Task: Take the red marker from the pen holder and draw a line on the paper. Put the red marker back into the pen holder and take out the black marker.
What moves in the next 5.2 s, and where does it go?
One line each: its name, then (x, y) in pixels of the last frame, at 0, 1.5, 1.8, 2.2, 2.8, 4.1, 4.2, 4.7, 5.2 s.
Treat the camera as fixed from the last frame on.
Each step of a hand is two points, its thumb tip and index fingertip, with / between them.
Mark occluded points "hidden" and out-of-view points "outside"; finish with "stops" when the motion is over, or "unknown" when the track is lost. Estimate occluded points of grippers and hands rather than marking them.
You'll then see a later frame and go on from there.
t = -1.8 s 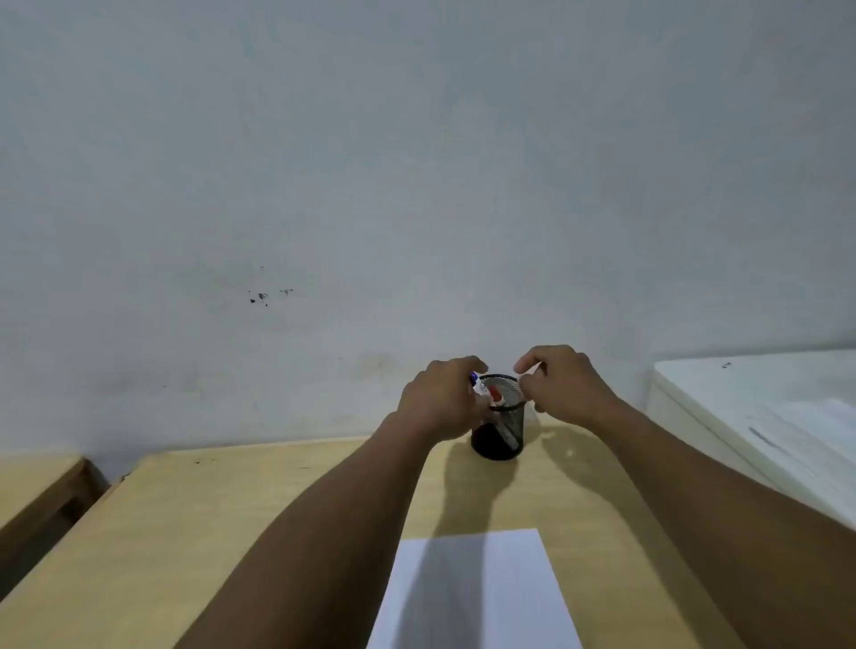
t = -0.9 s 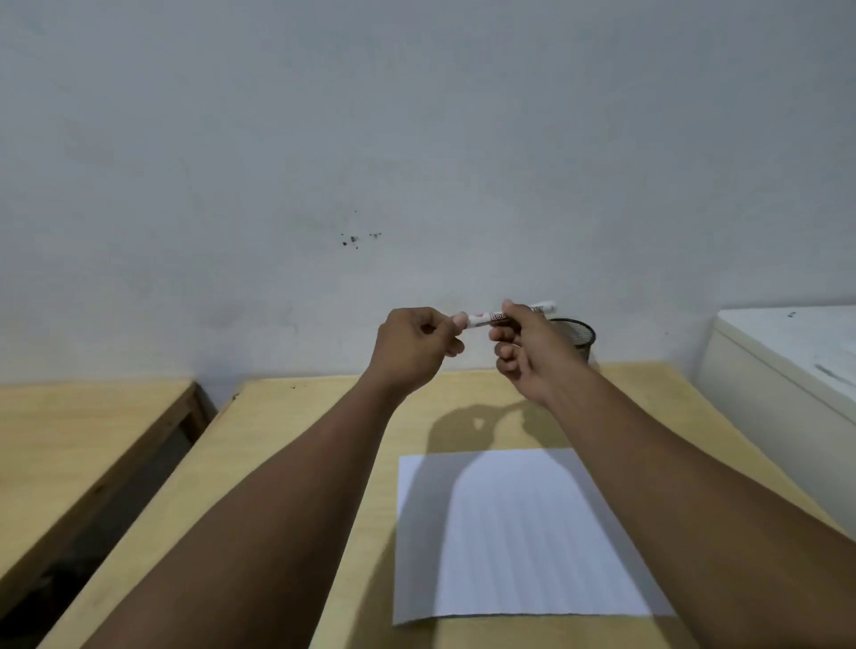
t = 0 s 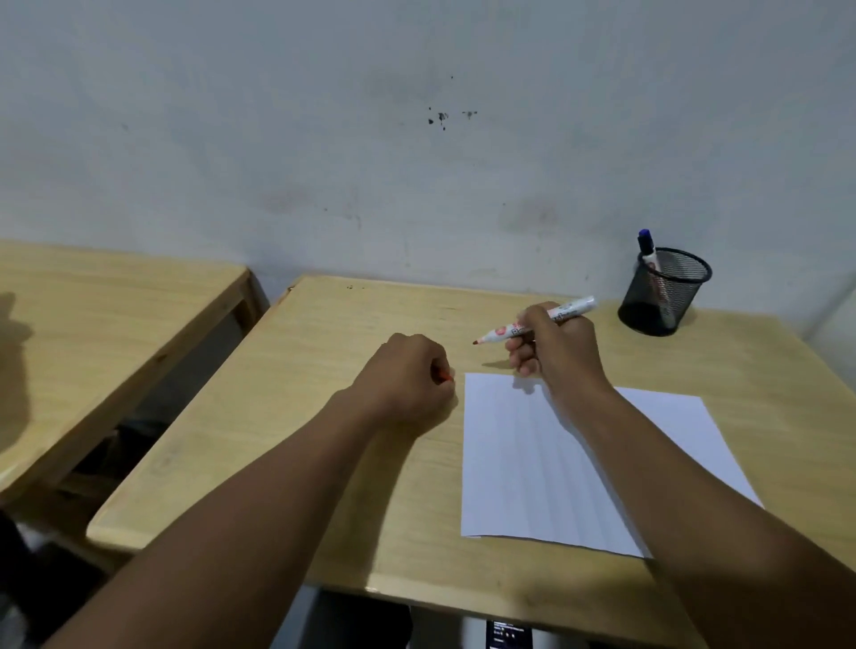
red marker: (535, 321) (522, 344) (528, 346) (564, 314) (565, 295) (675, 244) (668, 284) stops
black marker: hidden hidden hidden hidden hidden hidden (675, 262) (668, 279) (678, 274)
red marker cap: (445, 376) (446, 376) (447, 377) (454, 378) (485, 312) (649, 263) (661, 259) stops
left hand: (446, 381)/(448, 384) (484, 406)/(461, 362) (481, 407)/(459, 367) (444, 375)/(449, 377) (481, 318)/(481, 315) (674, 213)/(667, 215) (675, 220)/(670, 224) (653, 246)/(651, 244) (672, 247)/(664, 247)
right hand: (523, 321)/(514, 330) (478, 358)/(488, 365) (483, 359)/(490, 363) (529, 307)/(524, 308) (548, 290)/(536, 302) (727, 263)/(733, 266) (727, 264)/(725, 267) (714, 258)/(708, 253) (712, 262)/(712, 261)

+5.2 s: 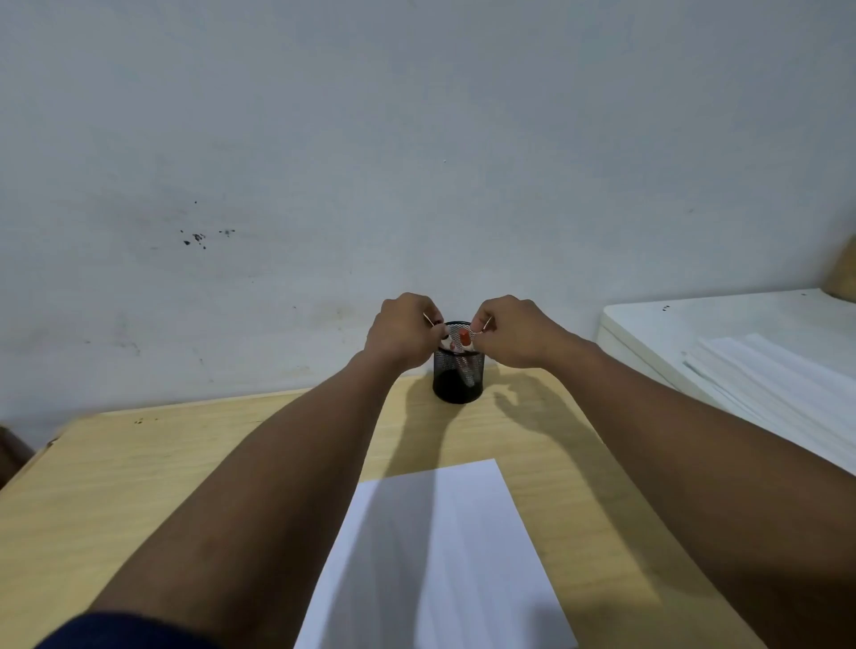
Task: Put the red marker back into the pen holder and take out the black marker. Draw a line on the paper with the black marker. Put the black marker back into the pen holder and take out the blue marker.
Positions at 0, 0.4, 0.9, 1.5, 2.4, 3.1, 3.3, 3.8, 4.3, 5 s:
black marker: (456, 351) (381, 315) (262, 421) (319, 454) (321, 467) (386, 379) (397, 369) (402, 340) (459, 350) hidden
black marker cap: hidden (339, 293) (200, 453) (264, 544) (257, 546) (277, 403) (312, 390) (357, 340) hidden hidden
left hand: (445, 328)/(440, 328) (335, 282)/(332, 296) (192, 460)/(193, 473) (255, 545)/(252, 549) (248, 544)/(244, 545) (266, 403)/(274, 407) (302, 393)/(307, 398) (352, 337)/(350, 346) (447, 325)/(444, 305) (412, 311)/(419, 312)
right hand: (474, 338)/(476, 337) (381, 315)/(411, 359) (257, 407)/(245, 436) (289, 466)/(278, 471) (274, 494)/(287, 498) (358, 379)/(343, 389) (362, 373)/(353, 378) (400, 337)/(416, 380) (489, 342)/(485, 350) (475, 340)/(467, 350)

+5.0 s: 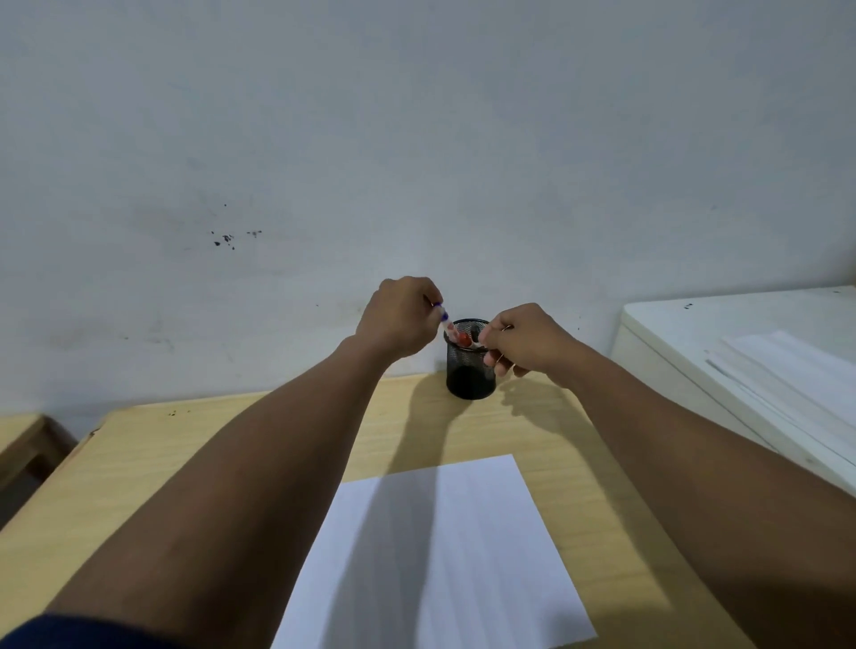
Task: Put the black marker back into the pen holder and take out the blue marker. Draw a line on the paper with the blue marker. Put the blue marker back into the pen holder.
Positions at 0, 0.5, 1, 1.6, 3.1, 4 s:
blue marker: (457, 339) (352, 348) (327, 387) (329, 448) (385, 385) (439, 304)
blue marker cap: (443, 316) (316, 340) (218, 454) (287, 510) (317, 411) (410, 295)
left hand: (430, 308)/(437, 310) (296, 342)/(300, 349) (211, 456)/(214, 471) (279, 517)/(271, 525) (314, 418)/(313, 418) (419, 292)/(413, 295)
right hand: (492, 337)/(485, 347) (355, 319)/(342, 356) (309, 373)/(312, 398) (308, 477)/(310, 478) (351, 388)/(350, 400) (503, 339)/(507, 348)

